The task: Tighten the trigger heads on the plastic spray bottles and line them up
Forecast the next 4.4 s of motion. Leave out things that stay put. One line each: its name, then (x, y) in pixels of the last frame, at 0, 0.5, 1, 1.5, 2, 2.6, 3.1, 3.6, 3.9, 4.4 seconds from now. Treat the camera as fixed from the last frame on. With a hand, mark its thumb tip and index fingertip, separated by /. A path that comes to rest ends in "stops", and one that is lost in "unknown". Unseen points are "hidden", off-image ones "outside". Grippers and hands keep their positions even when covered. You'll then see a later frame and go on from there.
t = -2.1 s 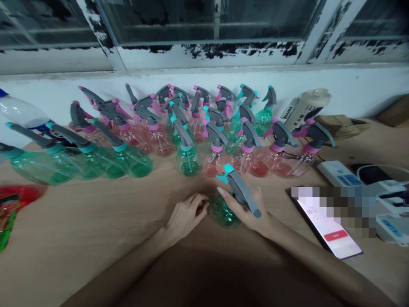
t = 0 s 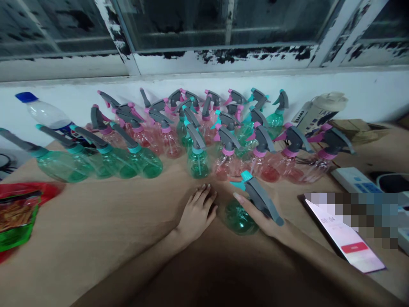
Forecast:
green spray bottle with grey and teal trigger: (246, 210) (245, 209) (246, 211) (244, 213) (207, 220) (166, 176) (168, 159) (169, 155) stops
green spray bottle with grey and teal trigger: (199, 157) (199, 157) (199, 157) (199, 157) (199, 157) (199, 157) (198, 159) (196, 176) (210, 208) (242, 231)
left hand: (215, 206)/(217, 194) (215, 206)/(216, 194) (215, 207)/(216, 194) (227, 228)/(226, 201) (210, 239)/(205, 214) (167, 189)/(157, 172) (170, 169)/(160, 156) (171, 174)/(156, 157) (202, 234)/(193, 196) (246, 266)/(239, 215)
right hand: (238, 197)/(236, 192) (237, 196)/(236, 192) (238, 195)/(237, 195) (233, 204)/(234, 190) (190, 228)/(194, 189) (199, 178)/(209, 156) (191, 163)/(203, 149) (189, 186)/(203, 170) (206, 226)/(220, 204) (243, 246)/(246, 196)

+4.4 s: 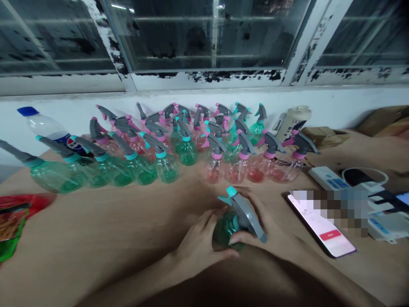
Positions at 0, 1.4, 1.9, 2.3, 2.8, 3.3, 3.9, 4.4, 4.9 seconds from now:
green spray bottle with grey and teal trigger: (231, 224) (233, 213) (236, 214) (234, 209) (231, 204) (227, 204) (227, 204) (231, 208) (229, 205)
left hand: (237, 258)/(229, 211) (228, 240)/(219, 204) (195, 203)/(194, 187) stops
right hand: (231, 235)/(232, 191) (228, 201)/(227, 194) (225, 202)/(226, 197) (226, 198)/(222, 192) (223, 194)/(224, 193) (219, 196)/(219, 177) (219, 197)/(218, 184) (220, 201)/(219, 190) (221, 198)/(218, 182)

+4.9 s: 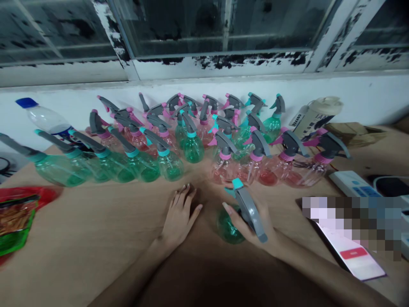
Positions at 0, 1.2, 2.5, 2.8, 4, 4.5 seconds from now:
green spray bottle with grey and teal trigger: (237, 217) (237, 216) hidden (212, 218) (194, 164) (195, 161)
pink spray bottle with grey and pink trigger: (223, 163) (223, 163) (223, 163) (223, 163) (225, 163) (226, 176)
left hand: (200, 206)/(197, 191) (199, 205)/(197, 191) (214, 230)/(213, 204) (218, 240)/(209, 208) (199, 176)/(184, 159) (199, 178)/(183, 158)

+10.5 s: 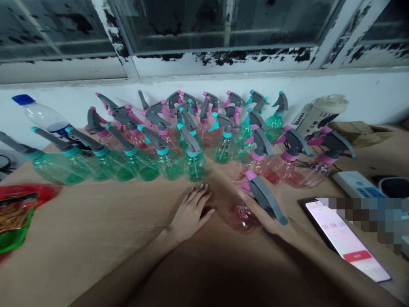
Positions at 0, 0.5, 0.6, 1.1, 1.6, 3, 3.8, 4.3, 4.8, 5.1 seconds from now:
pink spray bottle with grey and pink trigger: (250, 209) (250, 210) (250, 210) (251, 209) (251, 211) (228, 184) (223, 158) stops
left hand: (213, 210)/(212, 194) (214, 210)/(212, 194) (213, 210)/(212, 194) (213, 210)/(212, 194) (212, 208)/(213, 194) (217, 210)/(211, 187) (212, 202)/(212, 190) stops
right hand: (243, 195)/(241, 191) (243, 196)/(240, 193) (243, 197)/(239, 193) (245, 196)/(244, 197) (243, 195)/(244, 197) (223, 192)/(234, 179) (219, 159)/(228, 154) (244, 184)/(245, 180) (258, 189)/(275, 173) (248, 176)/(269, 156)

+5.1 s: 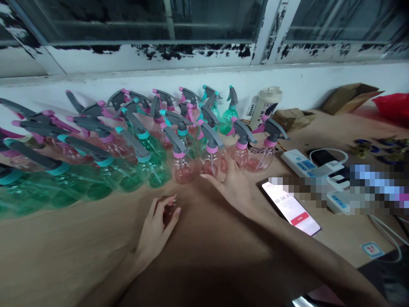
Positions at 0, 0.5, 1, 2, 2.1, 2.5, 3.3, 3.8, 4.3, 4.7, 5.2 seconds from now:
pink spray bottle with grey and pink trigger: (212, 158) (215, 171) (225, 220) (236, 219) (236, 215) (232, 206) (223, 196) (213, 191) (213, 193) (216, 196) (218, 198)
left hand: (176, 209)/(176, 199) (181, 212)/(181, 200) (220, 240)/(211, 202) (202, 222)/(202, 199) (201, 219)/(201, 198) (202, 219)/(202, 199) (203, 219)/(203, 199) (202, 220)/(201, 201) stops
right hand: (206, 175)/(225, 152) (209, 185)/(226, 171) (221, 240)/(236, 215) (232, 208)/(230, 199) (233, 207)/(230, 199) (227, 198)/(228, 194) (218, 185)/(219, 184) (206, 178)/(208, 178) (208, 183)/(207, 179) (213, 188)/(217, 190) (211, 185)/(210, 186)

